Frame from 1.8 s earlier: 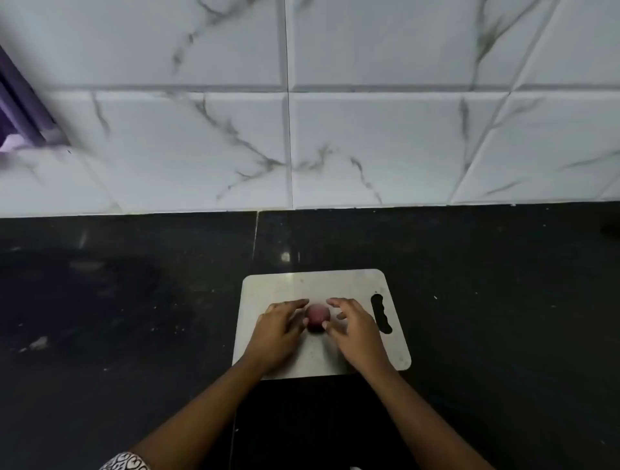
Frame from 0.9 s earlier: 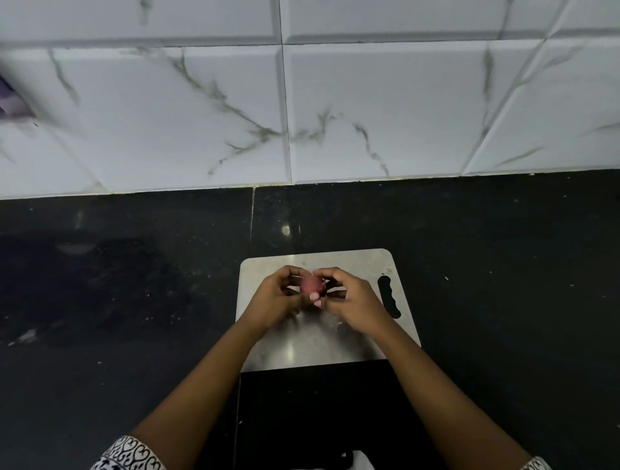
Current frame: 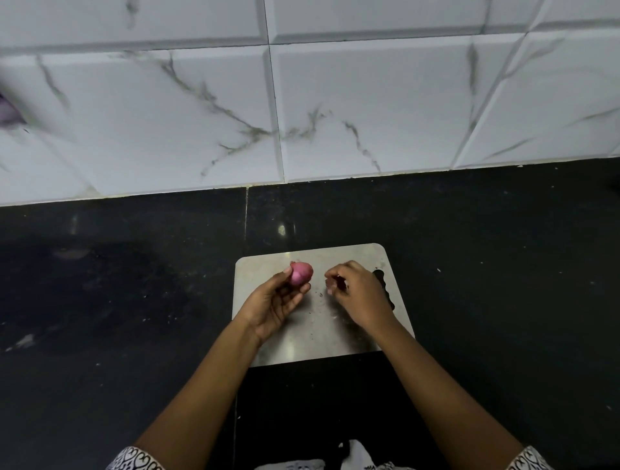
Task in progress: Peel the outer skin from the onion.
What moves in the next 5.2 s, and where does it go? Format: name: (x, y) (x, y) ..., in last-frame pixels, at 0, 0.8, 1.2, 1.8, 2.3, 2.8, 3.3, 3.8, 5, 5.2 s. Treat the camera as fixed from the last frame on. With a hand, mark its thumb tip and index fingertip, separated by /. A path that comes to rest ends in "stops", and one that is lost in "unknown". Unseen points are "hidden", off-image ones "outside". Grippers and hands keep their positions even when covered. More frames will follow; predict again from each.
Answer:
small red onion: (301, 273) (311, 276) (312, 275) (313, 274) (312, 272) (313, 270) (310, 270) (309, 266) (313, 284) (313, 281)
left hand: (291, 269)/(302, 270) (305, 279)/(309, 263) (304, 278)/(309, 263) (306, 274)/(309, 264) (305, 274)/(309, 264) (307, 274)/(309, 260) (306, 278)/(305, 263) (304, 267)/(307, 256) (308, 279)/(319, 276) (315, 284)/(320, 272)
right hand: (329, 286)/(325, 272) (316, 275)/(312, 259) (318, 269)/(315, 258) (314, 286)/(316, 263) (312, 282)/(316, 262) (314, 280)/(322, 266) (312, 280)/(319, 265) (316, 280)/(320, 276) (321, 277)/(312, 267) (323, 275)/(318, 269)

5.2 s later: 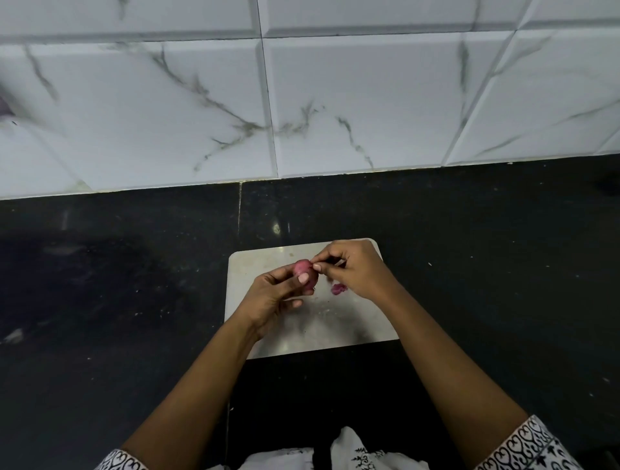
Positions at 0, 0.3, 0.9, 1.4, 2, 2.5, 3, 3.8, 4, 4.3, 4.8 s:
small red onion: (305, 273) (305, 270) (303, 269) (294, 266) (295, 264) (298, 264) (302, 261) (304, 264) (303, 263) (301, 265) (295, 264)
left hand: (307, 277)/(312, 265) (311, 279)/(314, 261) (303, 270)/(306, 260) (284, 258)/(300, 263) (283, 247)/(307, 266) (285, 250)/(302, 268) (294, 252)/(304, 260) (293, 256)/(307, 258) (296, 254)/(309, 256) (293, 261)/(307, 258) (286, 259)/(300, 265)
right hand: (315, 267)/(310, 262) (315, 259)/(315, 258) (315, 262)/(310, 254) (333, 270)/(330, 267) (301, 274)/(294, 250) (308, 261)/(305, 249) (312, 249)/(311, 244) (313, 259)/(313, 252) (313, 256)/(312, 254) (316, 251)/(314, 250) (327, 273)/(315, 266)

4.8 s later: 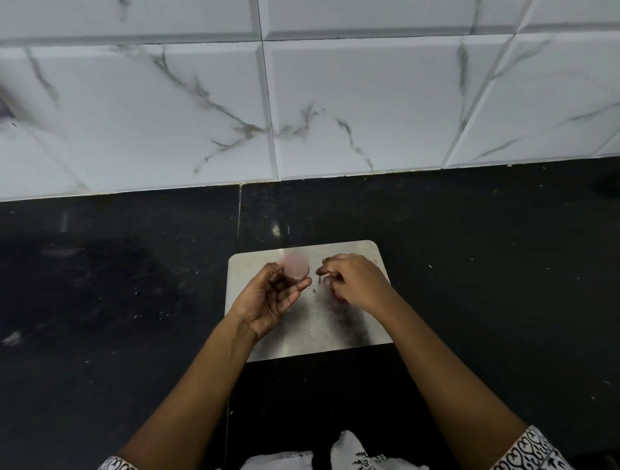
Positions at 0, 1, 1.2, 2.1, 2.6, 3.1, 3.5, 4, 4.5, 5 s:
left hand: (286, 261)/(300, 267) (287, 262)/(299, 258) (287, 263)/(298, 258) (295, 259)/(307, 255) (280, 259)/(299, 260) (286, 249)/(307, 260) (290, 250)/(308, 265) (292, 248)/(309, 262) (294, 253)/(313, 268) (277, 249)/(301, 262)
right hand: (327, 275)/(316, 268) (305, 260)/(303, 255) (303, 261)/(302, 256) (312, 254)/(315, 254) (332, 266)/(321, 260) (302, 269)/(302, 252) (305, 274)/(309, 262) (312, 263)/(308, 252) (311, 265)/(311, 261) (317, 285)/(319, 282)

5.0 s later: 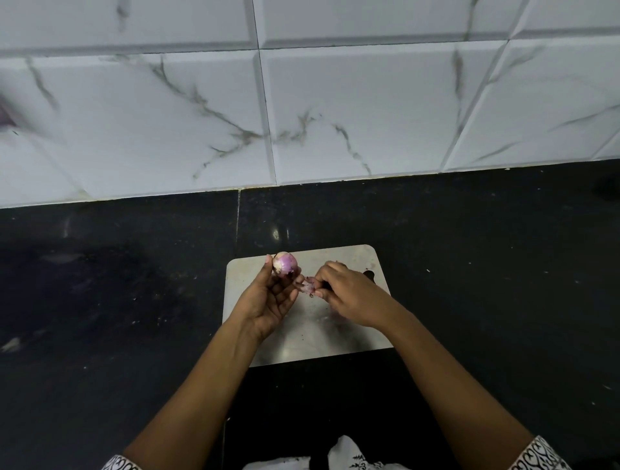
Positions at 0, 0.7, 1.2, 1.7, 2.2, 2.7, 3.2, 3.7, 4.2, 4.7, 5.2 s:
small red onion: (285, 265) (286, 269) (292, 265) (291, 267) (295, 270) (293, 275) (297, 279) (296, 279) (289, 272) (286, 275) (294, 273)
left hand: (274, 255)/(298, 267) (280, 261)/(296, 269) (288, 259)/(298, 258) (286, 262)/(296, 259) (287, 268)/(300, 258) (288, 271)/(296, 258) (290, 279)/(301, 262) (292, 268)/(303, 268) (276, 265)/(301, 265) (270, 261)/(289, 271) (281, 265)/(296, 263)
right hand: (314, 290)/(316, 287) (320, 275)/(315, 266) (296, 261)/(296, 253) (290, 261)/(295, 261) (307, 257)/(304, 257) (299, 270)/(297, 262) (311, 264)/(314, 264) (306, 280)/(300, 265) (315, 268)/(312, 265) (295, 285)/(289, 262) (297, 286)/(296, 267)

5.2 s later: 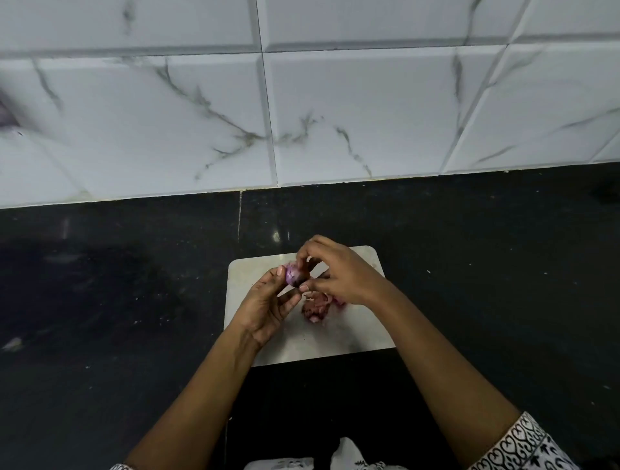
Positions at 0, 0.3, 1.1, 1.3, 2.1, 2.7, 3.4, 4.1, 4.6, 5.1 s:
left hand: (284, 265)/(298, 263) (284, 262)/(299, 263) (286, 260)/(303, 265) (289, 261)/(304, 269) (284, 265)/(296, 273) (293, 259)/(304, 268) (294, 257)/(305, 269) (287, 260)/(298, 267) (292, 270)/(294, 250) (303, 275)/(296, 255)
right hand: (300, 285)/(299, 267) (299, 284)/(293, 259) (305, 274)/(302, 262) (303, 274)/(302, 267) (325, 284)/(314, 280) (303, 281)/(302, 262) (307, 270)/(306, 262) (325, 300)/(315, 288) (321, 268)/(318, 253) (308, 259)/(308, 257)

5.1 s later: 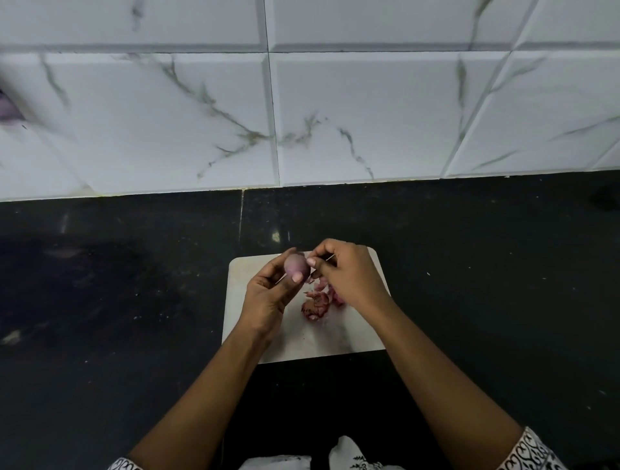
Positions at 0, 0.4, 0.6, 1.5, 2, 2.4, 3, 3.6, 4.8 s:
small red onion: (296, 266) (299, 270) (298, 271) (285, 275) (289, 269) (297, 273) (298, 273) (288, 268) (282, 270)
left hand: (305, 274)/(298, 254) (306, 286)/(300, 253) (306, 288)/(299, 255) (281, 275)/(297, 255) (287, 272)/(297, 254) (296, 280)/(302, 256) (297, 272)/(308, 265) (281, 268)/(299, 257) (275, 271)/(289, 263)
right hand: (310, 258)/(310, 256) (315, 256)/(313, 259) (313, 261)/(306, 267) (325, 271)/(317, 263) (296, 269)/(297, 257) (303, 264)/(303, 260) (310, 272)/(312, 270) (320, 276)/(316, 271) (324, 268)/(326, 263)

